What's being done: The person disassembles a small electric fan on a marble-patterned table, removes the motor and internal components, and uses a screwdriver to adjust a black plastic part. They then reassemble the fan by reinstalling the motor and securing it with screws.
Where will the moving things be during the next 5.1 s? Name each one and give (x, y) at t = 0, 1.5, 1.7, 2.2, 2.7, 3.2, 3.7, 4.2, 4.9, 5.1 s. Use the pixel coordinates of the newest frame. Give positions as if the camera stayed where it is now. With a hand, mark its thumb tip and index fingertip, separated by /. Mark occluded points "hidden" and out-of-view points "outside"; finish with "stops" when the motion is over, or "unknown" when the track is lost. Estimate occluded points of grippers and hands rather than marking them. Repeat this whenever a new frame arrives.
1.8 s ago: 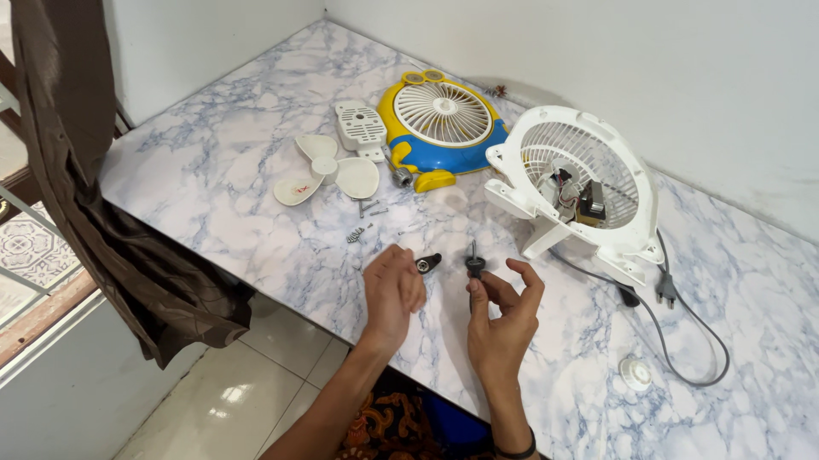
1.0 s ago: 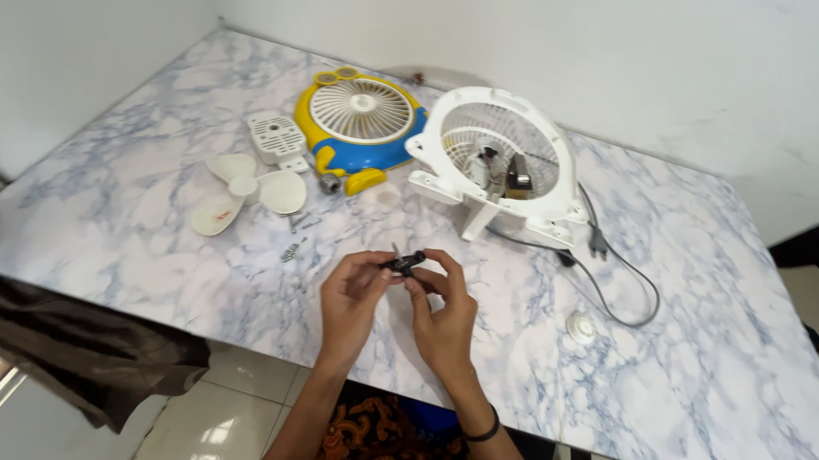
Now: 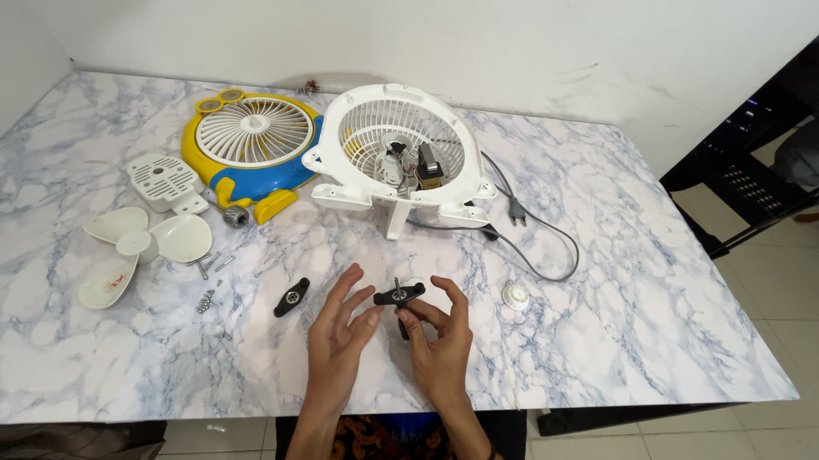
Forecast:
black-handled screwdriver: (403, 318) (399, 328) (397, 328) (394, 335) (396, 338) (397, 328) (412, 333) (422, 333) (461, 322) (463, 314)
black oval bearing bracket: (399, 294) (397, 301) (395, 303) (390, 309) (391, 309) (382, 314) (370, 313) (307, 284) (357, 277) (359, 272)
left hand: (369, 317)/(359, 280) (346, 318)/(364, 335) (372, 324)/(367, 302) (382, 328)/(376, 297) (348, 327)/(340, 311) (383, 330)/(361, 294) (376, 322)/(371, 311) (318, 294)/(310, 277) (349, 281)/(350, 271) (349, 264)/(351, 251)
right hand: (405, 312)/(435, 280) (401, 320)/(430, 288) (398, 322)/(420, 293) (397, 327)/(420, 296) (399, 328)/(426, 293) (396, 329)/(422, 297) (400, 328)/(406, 314) (426, 336)/(431, 321) (458, 328)/(457, 310) (458, 321)/(462, 304)

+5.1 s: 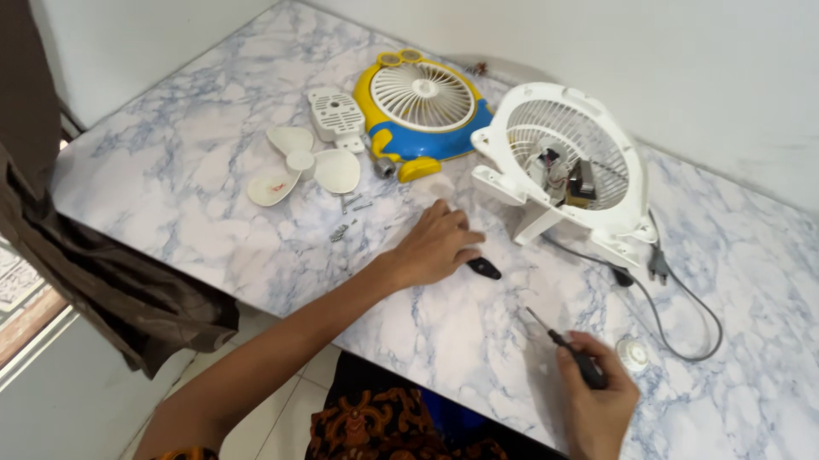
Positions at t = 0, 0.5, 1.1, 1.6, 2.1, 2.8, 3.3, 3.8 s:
black-handled screwdriver: (569, 349) (571, 267) (515, 283) (515, 266) (508, 280) (509, 287) (524, 283) (513, 290)
black oval bearing bracket: hidden (443, 256) (463, 273) (457, 274) (456, 278) (458, 271) (470, 273) (465, 271)
left hand: (475, 255)/(481, 244) (440, 266)/(447, 256) (461, 273)/(464, 266) (454, 289)/(458, 269) (457, 298)/(453, 273) (459, 289)/(450, 264) (463, 296)/(463, 276) (457, 292)/(453, 277)
right hand: (562, 353)/(572, 339) (557, 281)/(560, 254) (498, 279)/(492, 257) (492, 278)/(490, 255) (490, 275)/(492, 255) (485, 281)/(489, 258) (500, 273)/(506, 254) (488, 280)/(492, 255)

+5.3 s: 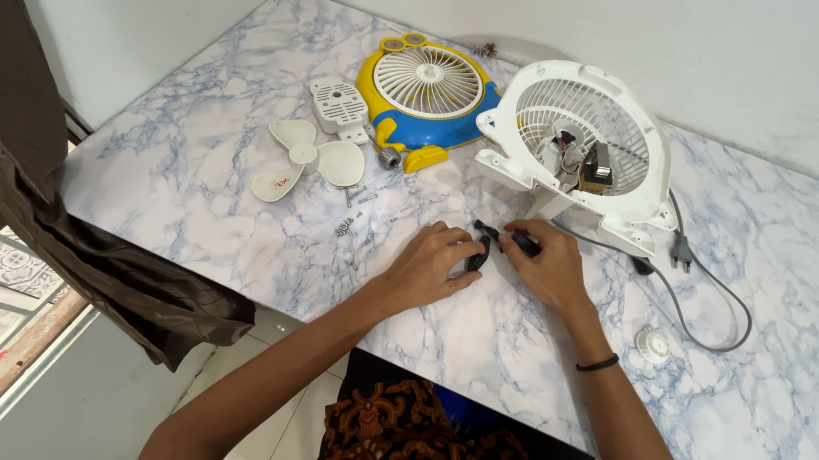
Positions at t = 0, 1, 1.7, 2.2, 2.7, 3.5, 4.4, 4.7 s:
black-handled screwdriver: (522, 241) (507, 255) (513, 257) stops
right hand: (503, 240)/(508, 229) (492, 260)/(492, 237) (501, 263)/(498, 241) stops

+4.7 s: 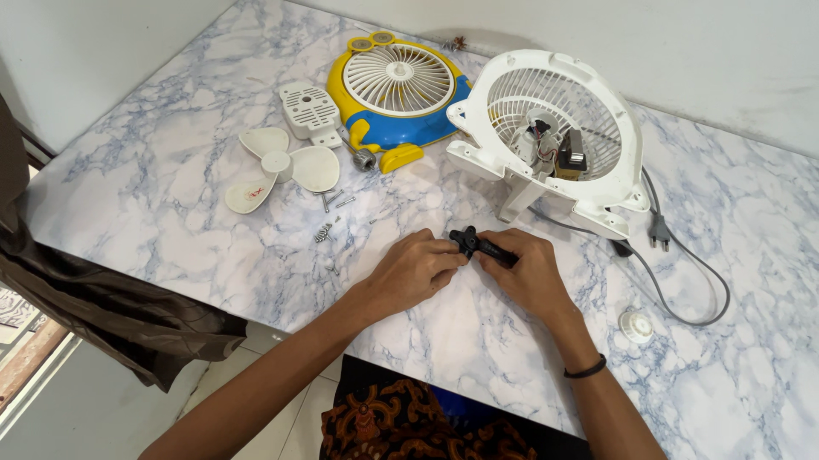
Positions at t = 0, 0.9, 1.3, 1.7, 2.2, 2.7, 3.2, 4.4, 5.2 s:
black-handled screwdriver: (494, 252) (487, 260) (492, 265) (489, 267) (488, 268) (488, 268) (485, 273) (508, 256) (653, 223)
black oval bearing bracket: (466, 240) (462, 237) (465, 234) (464, 237) (462, 237) (463, 237) (460, 244) (410, 191) (412, 197)
black oval bearing bracket: (467, 245) (466, 233) (468, 232) (467, 233) (464, 234) (465, 234) (463, 243) (411, 194) (412, 198)
left hand: (452, 271)/(462, 262) (449, 250)/(448, 220) (454, 251)/(465, 245) (459, 257)/(469, 244) (459, 256)/(464, 245) (458, 251)/(466, 239) (456, 258)/(466, 238) (413, 194)/(396, 167) (436, 111)/(419, 93)
right hand: (481, 259)/(480, 237) (466, 255)/(480, 240) (469, 255)/(485, 235) (470, 258)/(482, 238) (467, 258)/(480, 238) (467, 258)/(482, 241) (465, 260)/(482, 248) (485, 250)/(490, 234) (636, 194)/(638, 200)

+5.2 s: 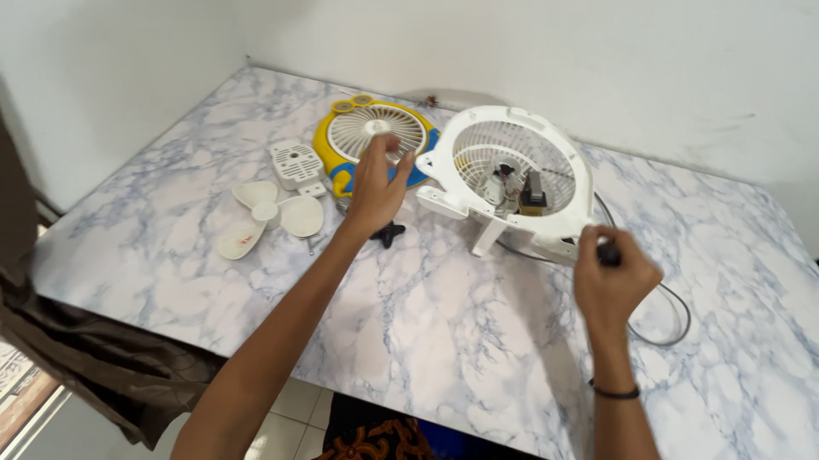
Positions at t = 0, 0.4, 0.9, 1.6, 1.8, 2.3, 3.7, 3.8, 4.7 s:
black-handled screwdriver: (608, 253) (615, 233) (616, 251) (587, 247) (557, 257) (545, 269) (567, 306) (566, 307) (547, 299)
white fan housing with grille: (509, 176) (521, 186) (518, 208) (514, 244) (508, 240) (506, 259) (500, 286) stops
metal motor stator with yellow coil: (532, 194) (532, 194) (543, 218) (539, 270) (537, 268) (535, 276) (541, 300) (540, 299) (530, 292)
gray power cord with plug: (668, 296) (668, 296) (628, 229) (619, 226) stops
left hand: (412, 158)/(396, 143) (460, 167)/(434, 126) (453, 215)/(437, 172) (461, 237)/(463, 183) (478, 233)/(475, 186) (441, 259)/(467, 207) (468, 329)/(493, 320) (466, 336)/(494, 321) (450, 333)/(494, 332)
right hand: (590, 227)/(593, 233) (593, 220)/(608, 217) (593, 251)/(599, 251) (569, 291)/(570, 238) (552, 301)/(536, 237) (541, 307)/(533, 248) (548, 335)/(541, 268) (545, 336)/(540, 269) (533, 329)/(532, 264)

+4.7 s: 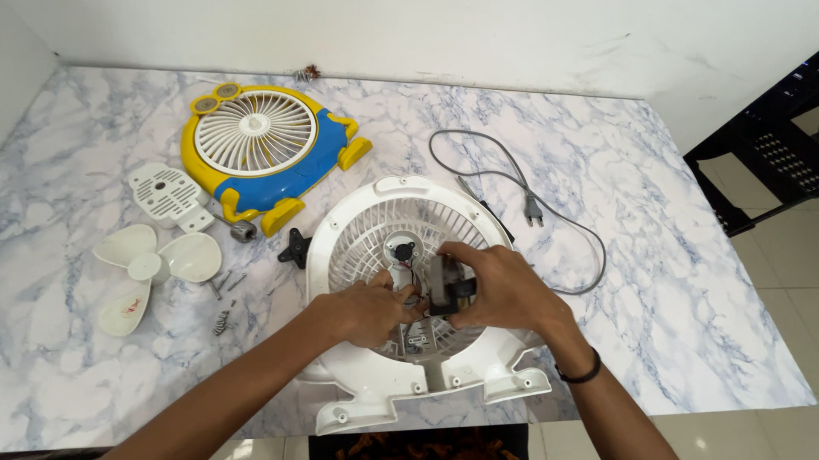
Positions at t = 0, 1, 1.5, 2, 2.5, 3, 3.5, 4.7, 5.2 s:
black-handled screwdriver: (463, 287) (440, 280) (411, 290) (414, 286) (496, 217) (428, 250) (405, 242) (383, 258) (382, 255)
metal motor stator with yellow coil: (445, 285) (422, 283) (403, 291) (404, 290) (404, 291) (405, 300) (406, 303) (394, 307) (401, 296)
left hand: (379, 338)/(422, 318) (397, 334)/(382, 334) (325, 245)/(340, 234) (311, 267)/(316, 246) (382, 317)/(389, 315) (385, 354)/(380, 358) (393, 361)/(390, 364) (335, 324)/(348, 295) (397, 355)/(402, 324)
right hand: (456, 323)/(442, 252) (439, 319)/(411, 251) (426, 320)/(390, 257) (416, 323)/(391, 258) (507, 191)/(483, 212) (433, 248)/(428, 235) (400, 256)/(395, 238) (390, 275)/(387, 259) (386, 271)/(385, 258)

